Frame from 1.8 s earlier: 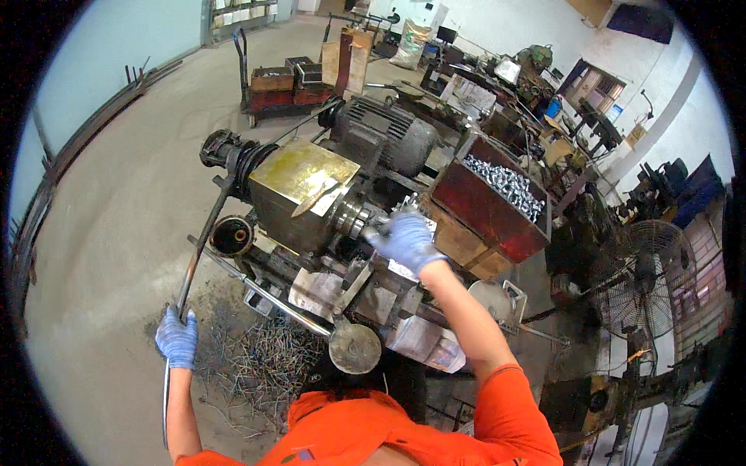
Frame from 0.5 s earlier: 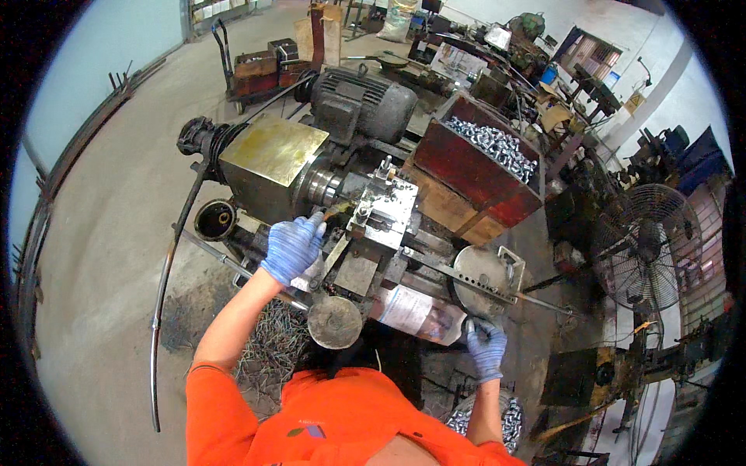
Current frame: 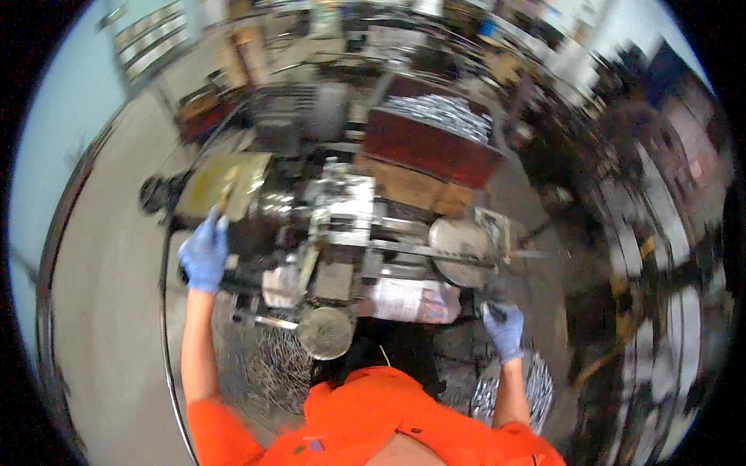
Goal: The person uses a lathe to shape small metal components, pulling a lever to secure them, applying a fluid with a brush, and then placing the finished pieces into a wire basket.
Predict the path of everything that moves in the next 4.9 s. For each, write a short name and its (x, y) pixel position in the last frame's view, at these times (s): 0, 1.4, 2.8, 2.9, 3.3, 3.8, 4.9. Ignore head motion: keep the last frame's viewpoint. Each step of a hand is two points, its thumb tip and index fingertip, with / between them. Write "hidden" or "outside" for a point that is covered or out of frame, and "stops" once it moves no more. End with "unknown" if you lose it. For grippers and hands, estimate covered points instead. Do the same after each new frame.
long steel clamping lever: (164, 320) (164, 320) (164, 320) (164, 320) (134, 322) (131, 319) (140, 331)
left hand: (222, 221)/(215, 206) (199, 279)/(195, 270) (146, 359)/(140, 353) (157, 366)/(150, 360) (142, 354)/(138, 349) (133, 350)/(132, 348) (215, 316)/(210, 316)
right hand: (484, 309)/(490, 306) (497, 383)/(508, 383) (263, 199)/(289, 196) (265, 199)/(289, 198) (273, 196)/(293, 196) (279, 188)/(300, 191) (525, 257)/(535, 251)

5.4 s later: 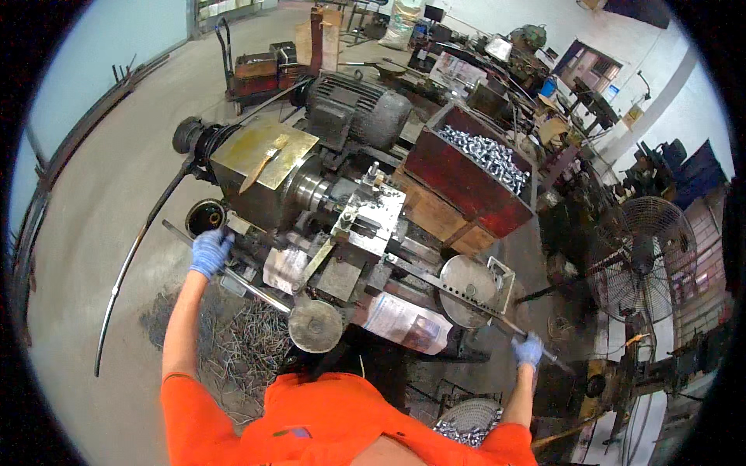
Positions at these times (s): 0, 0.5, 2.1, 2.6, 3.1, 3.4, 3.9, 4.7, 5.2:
steel feed lever with disc: (520, 333) (499, 379) (493, 384) (493, 383) (491, 384) stops
left hand: (231, 237)/(223, 237) (227, 229)/(220, 228) (227, 228)/(220, 227) (227, 227)/(220, 225) stops
right hand: (515, 338)/(529, 335) (504, 428)/(513, 431) (496, 434)/(506, 438) (494, 434)/(506, 437) (494, 433)/(501, 439) (494, 434)/(501, 440) (491, 436)/(503, 436) (487, 441)/(495, 446) (481, 424)/(493, 426)

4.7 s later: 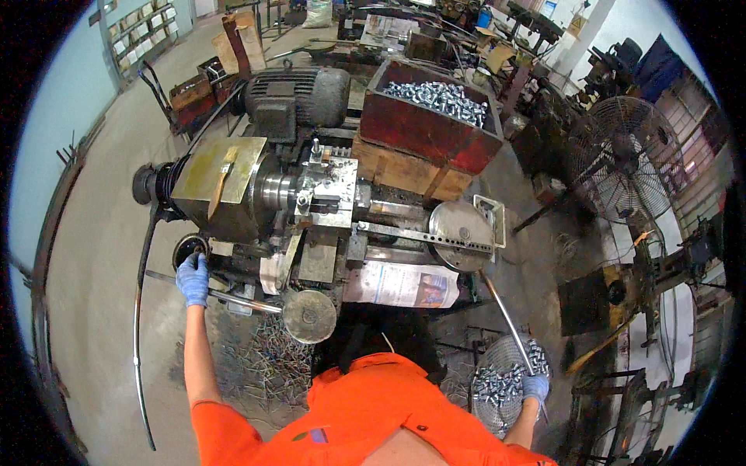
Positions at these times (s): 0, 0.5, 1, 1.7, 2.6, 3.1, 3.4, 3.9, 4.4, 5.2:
long steel clamping lever: (138, 315) (138, 315) (138, 315) (138, 315) (138, 315) (149, 308) (155, 317) (162, 317) (153, 288) (156, 316)
steel feed lever with disc: (511, 329) (507, 326) (534, 271) (540, 261) stops
small metal component: hidden hidden hidden (300, 199) (296, 200) (294, 200) (321, 193) (315, 192) (371, 132) (480, 370)
left hand: (202, 255)/(198, 254) (203, 255)/(197, 254) (207, 259)/(204, 260) (241, 295)/(231, 295) (117, 313)/(113, 306) (157, 332)/(153, 343) (168, 334)/(163, 342) (177, 339)/(171, 348) (170, 311)/(161, 308) (250, 268)/(248, 273)
right hand: (527, 377)/(537, 380) (515, 362)/(528, 361) (541, 273)/(554, 270) (482, 320)/(491, 322) (278, 215)/(300, 206) (270, 212)/(291, 203) (281, 207)/(305, 199) (279, 212)/(299, 198) (352, 134)/(366, 133) (493, 366)/(498, 370)

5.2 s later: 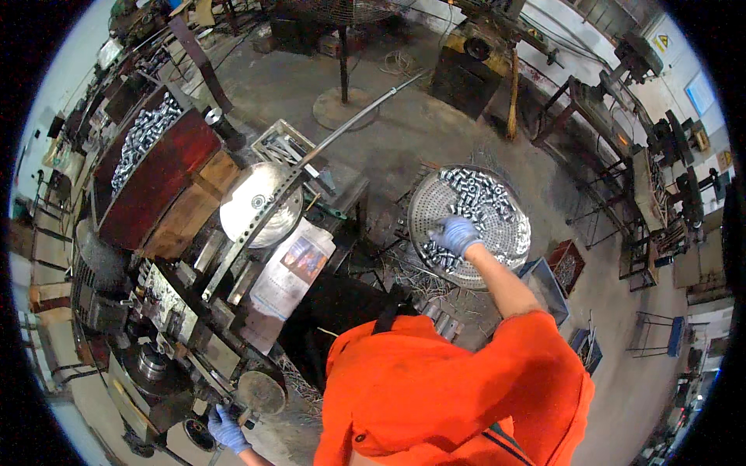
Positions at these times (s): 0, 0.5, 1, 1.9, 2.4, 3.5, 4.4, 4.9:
wooden-handled brush: (138, 412) (138, 412) (138, 412) (138, 412) (138, 412) (138, 412) (145, 410) (169, 384)
small metal component: hidden hidden (258, 317) (186, 373) (164, 335) (160, 336) (163, 344) (163, 344)
left hand: (217, 404)/(223, 404) (219, 403)/(219, 406) (208, 373)/(219, 360) (202, 439)/(202, 431) outside outside (157, 412)/(143, 410) (187, 394)/(171, 389)
right hand: (430, 233)/(440, 227) (433, 218)/(445, 211) (275, 342)/(262, 332) (205, 397)/(194, 382) (173, 359)/(170, 338) (170, 367)/(171, 345) (339, 250)/(346, 245) (326, 253)/(328, 248)

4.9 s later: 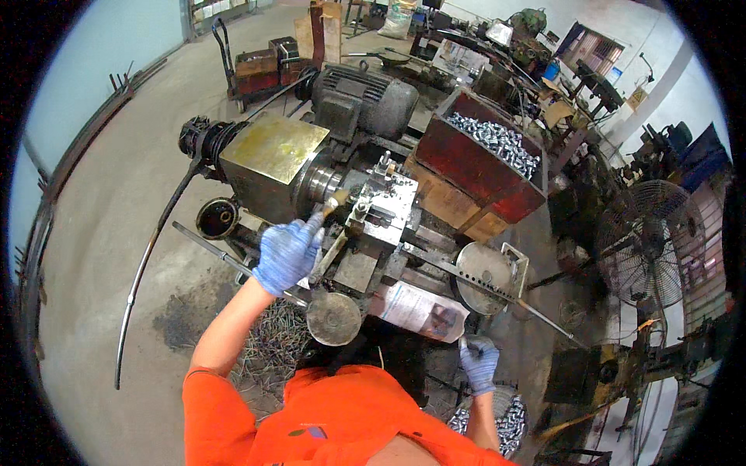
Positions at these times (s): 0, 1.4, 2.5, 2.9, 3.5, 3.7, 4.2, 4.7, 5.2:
wooden-handled brush: (325, 211) (283, 163) stops
steel feed lever with disc: (550, 323) (522, 353) (517, 370) (516, 370) (515, 371) (514, 370) (513, 372) stops
left hand: (320, 234)/(321, 213) (240, 269)/(236, 265) (217, 236)/(221, 248) stops
right hand: (463, 342)/(466, 343) (522, 373)/(536, 372) (523, 423)/(527, 429) (521, 427)/(527, 431) (518, 429)/(524, 433) (519, 427)/(525, 432) (518, 428)/(522, 434) (514, 432)/(521, 435) (511, 433)/(519, 437)

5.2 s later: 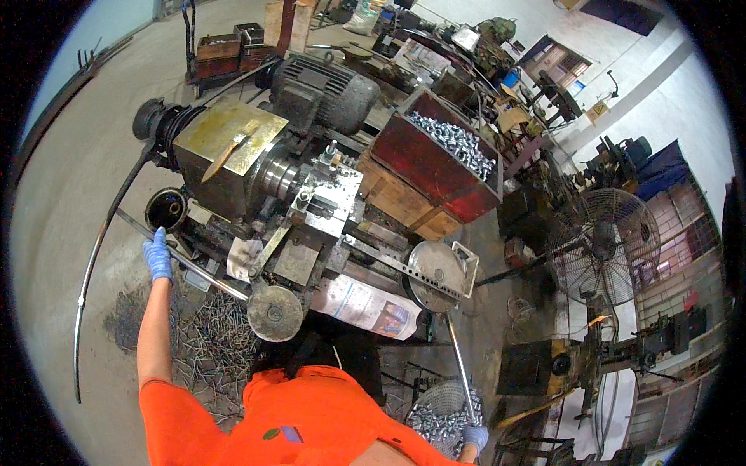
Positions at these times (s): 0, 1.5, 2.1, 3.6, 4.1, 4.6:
long steel clamping lever: (91, 260) (91, 260) (91, 260) (91, 260) (117, 258) (114, 258)
steel feed lever with disc: (460, 369) (459, 369) (487, 323) (505, 312) stops
lathe carriage with tool block: (328, 197) (329, 197) (327, 204) (346, 191) stops
left hand: (160, 226)/(163, 236) (161, 226)/(166, 237) (159, 232)/(162, 245) (138, 235)/(138, 235) (120, 290)/(112, 303) (128, 256)/(111, 239)
right hand: (468, 427)/(477, 430) (463, 418)/(473, 420) (493, 324)/(504, 326) (348, 216)/(359, 207) (270, 196)/(288, 187) (298, 178)/(323, 183)

